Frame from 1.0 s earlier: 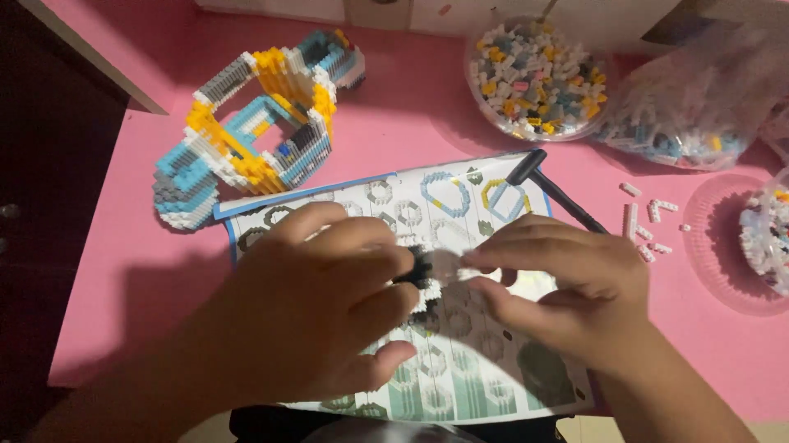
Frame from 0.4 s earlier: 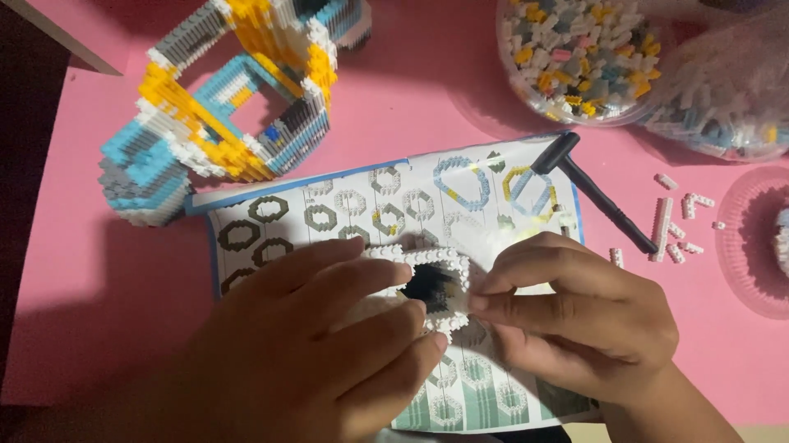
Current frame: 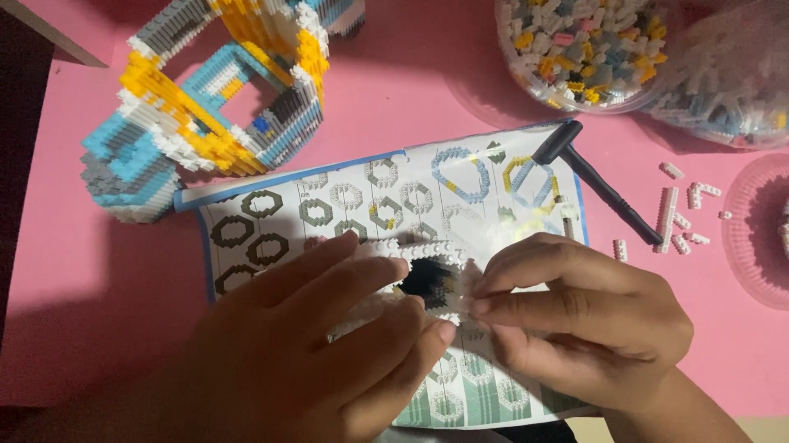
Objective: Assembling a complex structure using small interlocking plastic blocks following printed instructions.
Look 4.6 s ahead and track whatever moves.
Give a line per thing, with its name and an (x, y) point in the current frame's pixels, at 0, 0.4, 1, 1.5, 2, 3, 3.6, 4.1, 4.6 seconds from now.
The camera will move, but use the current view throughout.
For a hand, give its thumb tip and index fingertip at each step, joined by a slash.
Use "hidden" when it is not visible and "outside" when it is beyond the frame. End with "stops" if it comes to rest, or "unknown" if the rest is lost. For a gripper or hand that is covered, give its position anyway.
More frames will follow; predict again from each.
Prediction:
white and black ring-shaped block assembly: (419, 283) (420, 283) (422, 283) (423, 284) (423, 283) (429, 281) (437, 290) (435, 291) (457, 294)
left hand: (429, 338)/(431, 343) (418, 345)/(428, 331) (434, 319)/(402, 330) (428, 321)/(411, 327) (429, 322)/(411, 327) (419, 323)/(435, 316) (428, 355)/(455, 297) (421, 351)/(466, 315) (470, 310)/(469, 311)
right hand: (483, 307)/(480, 303) (485, 318)/(474, 311) (487, 325)/(470, 307) (481, 320)/(466, 312) (489, 336)/(466, 315) (464, 317)/(468, 312) (619, 211)/(614, 176) (662, 157)/(625, 146) (672, 166)/(642, 144)

